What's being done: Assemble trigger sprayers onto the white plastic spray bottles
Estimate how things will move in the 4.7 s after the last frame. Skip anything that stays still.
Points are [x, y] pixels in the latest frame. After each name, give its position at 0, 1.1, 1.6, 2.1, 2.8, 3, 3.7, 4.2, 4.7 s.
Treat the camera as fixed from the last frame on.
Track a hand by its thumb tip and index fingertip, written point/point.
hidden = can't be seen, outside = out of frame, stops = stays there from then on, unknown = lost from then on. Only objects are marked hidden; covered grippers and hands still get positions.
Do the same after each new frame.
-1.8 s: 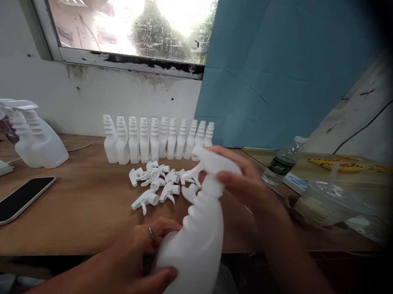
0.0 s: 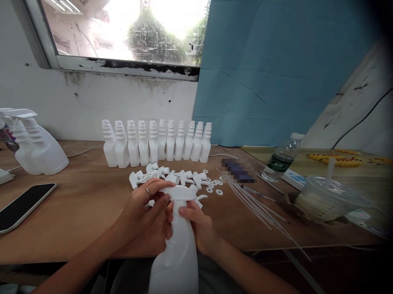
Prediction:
white plastic spray bottle: [177, 260] [181, 255] [189, 255] [72, 135] [62, 155] stops
white trigger sprayer: [181, 196] [183, 194] [198, 198] [32, 79] [39, 116] stops
white trigger sprayer: [145, 202] [145, 202] [145, 202] [145, 202] [145, 202] [145, 202] [155, 210] [171, 225] [171, 224]
small white ring gasket: hidden hidden hidden hidden hidden [209, 191] [209, 194] [174, 219] [175, 214]
left hand: [167, 195]/[175, 188] [160, 197]/[166, 176] [171, 284]/[173, 263] [66, 141]/[52, 141] [68, 153]/[44, 150] [70, 149]/[50, 145] [155, 216]/[159, 202] [168, 234]/[175, 220] [167, 233]/[178, 222]
right hand: [179, 207]/[175, 217] [177, 213]/[172, 222] [188, 221]/[175, 208] [204, 192]/[198, 188] [210, 189]/[208, 192] [215, 190]/[210, 190] [211, 195]/[207, 194] [186, 226]/[175, 229] [176, 233]/[173, 222]

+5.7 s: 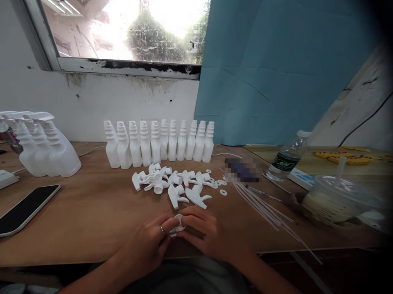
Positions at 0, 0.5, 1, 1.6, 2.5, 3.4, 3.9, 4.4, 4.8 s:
white trigger sprayer: [177, 225] [179, 226] [180, 223] [181, 224] [177, 228] [180, 228] [172, 216] [284, 135] [272, 141]
thin plastic dip tube: hidden hidden [257, 195] [259, 175] [184, 164] [175, 176] [191, 173] [208, 149] [204, 142]
left hand: [169, 236]/[183, 226] [166, 235]/[180, 229] [169, 233]/[179, 214] [171, 235]/[180, 214] [171, 236]/[178, 218] [172, 236]/[176, 227] [165, 204]/[167, 197] [113, 153]/[106, 149] [111, 153]/[102, 150]
right hand: [182, 232]/[177, 227] [198, 214]/[192, 204] [261, 198]/[263, 205] [257, 184]/[260, 187] [188, 179]/[191, 199] [182, 188]/[179, 197] [186, 206]/[173, 205] [271, 144]/[260, 136] [253, 149]/[256, 139]

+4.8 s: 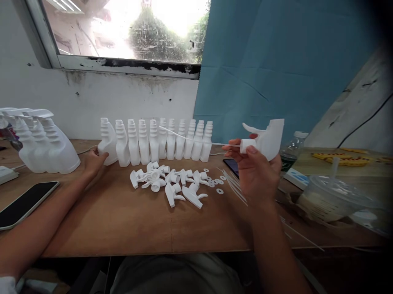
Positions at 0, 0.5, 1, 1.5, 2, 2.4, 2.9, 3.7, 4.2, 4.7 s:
white plastic spray bottle: [108, 145] [120, 148] [144, 164] [181, 246] [170, 248] [163, 250] [160, 256] [166, 253] [168, 255] [179, 251]
white trigger sprayer: [265, 140] [261, 142] [250, 143] [196, 180] [171, 190] [169, 192] [163, 195] [169, 193] [172, 193] [187, 192]
thin plastic dip tube: [200, 140] [190, 149] [203, 160] hidden hidden hidden hidden hidden hidden hidden
left hand: [110, 150]/[101, 148] [108, 153]/[107, 142] [128, 171]/[134, 157] outside/[172, 243] [171, 190]/[171, 170] [173, 191]/[180, 186] [167, 190]/[174, 187] [169, 191]/[177, 188] [164, 199]/[170, 175] [161, 268]/[166, 251]
right hand: [247, 147]/[250, 138] [247, 152]/[245, 141] [235, 158]/[236, 146] [197, 198]/[193, 194] [178, 208]/[178, 205] [170, 205]/[170, 203] [170, 209]/[167, 207] [172, 205]/[165, 215] [178, 205]/[170, 215] [180, 220]/[168, 210]

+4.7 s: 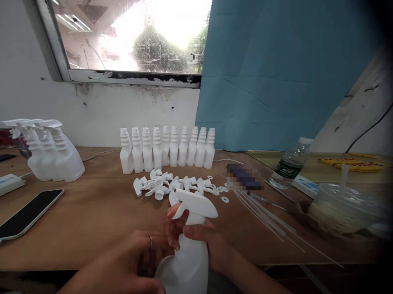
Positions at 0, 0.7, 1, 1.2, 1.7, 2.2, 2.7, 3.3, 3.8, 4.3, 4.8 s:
white plastic spray bottle: [187, 265] [89, 152] [82, 159] [78, 159] stops
white trigger sprayer: [196, 206] [73, 112] [69, 126] [62, 126] stops
white trigger sprayer: [173, 198] [173, 198] [173, 198] [173, 198] [173, 198] [178, 203] [176, 209] [179, 232] stops
small white ring gasket: [225, 199] [225, 199] [225, 199] [225, 199] [225, 199] [224, 198] [225, 197] [184, 223] [180, 224] [181, 225] hidden
left hand: [167, 283]/[172, 264] [90, 159]/[79, 155] [84, 162]/[72, 160] [83, 163]/[69, 159] [109, 166]/[103, 160] [179, 222]/[184, 213] [175, 219]/[174, 217] [176, 238]/[179, 227] [174, 237]/[178, 227] [175, 243]/[182, 234] [175, 240]/[177, 233]
right hand: [186, 231]/[173, 220] [230, 184]/[228, 177] [225, 181]/[222, 179] [220, 185]/[217, 185] [227, 198]/[223, 198] [226, 198]/[219, 196] [227, 197]/[221, 196] [192, 226]/[186, 228] [191, 235]/[181, 231] [185, 237]/[181, 236] [227, 191]/[217, 187]

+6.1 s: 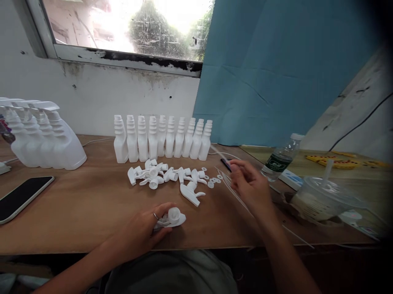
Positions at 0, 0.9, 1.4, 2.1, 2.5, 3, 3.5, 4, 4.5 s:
white plastic spray bottle: [121, 143] [121, 143] [121, 143] [121, 143] [121, 143] [120, 144] [115, 141] [136, 154] [188, 245]
white trigger sprayer: [173, 218] [171, 220] [170, 221] [169, 221] [173, 217] [275, 148] [267, 145] [249, 148] [212, 186]
thin plastic dip tube: [226, 160] [208, 161] [193, 163] [179, 163] [172, 173] [210, 149] [195, 147] [193, 153] hidden
left hand: [167, 228]/[173, 207] [168, 229]/[175, 210] [168, 229]/[175, 215] [170, 230]/[175, 219] [175, 219]/[168, 195] [126, 148]/[115, 139] [109, 146]/[108, 139] [126, 158]/[129, 150] [167, 278]/[185, 242]
right hand: [231, 169]/[227, 168] [191, 176]/[193, 197] [181, 177]/[185, 199] [173, 182]/[178, 202] [191, 210]/[179, 195] [254, 156]/[256, 144] [259, 153]/[252, 145] [238, 155]/[235, 146] [210, 199]/[204, 191]

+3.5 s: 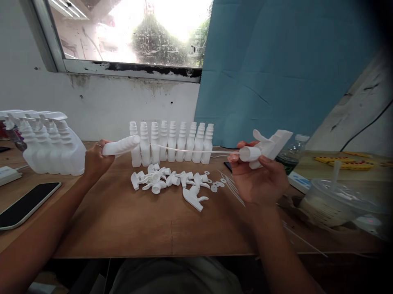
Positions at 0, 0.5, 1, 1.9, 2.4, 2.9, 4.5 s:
white plastic spray bottle: [119, 147] [139, 159] [189, 251] [171, 258] [171, 259] [170, 258] [91, 149]
white trigger sprayer: [267, 148] [249, 151] [213, 190] [176, 198] [175, 199] [174, 199] [76, 112]
left hand: [113, 152]/[112, 145] [129, 163]/[132, 155] [170, 285]/[188, 248] [168, 194]/[174, 189] [167, 196]/[175, 189] [166, 196]/[174, 191] [89, 157]/[82, 153]
right hand: [259, 156]/[252, 148] [239, 158]/[235, 150] [211, 203]/[205, 196] [176, 213]/[170, 209] [171, 215]/[166, 216] [176, 213]/[170, 215] unknown

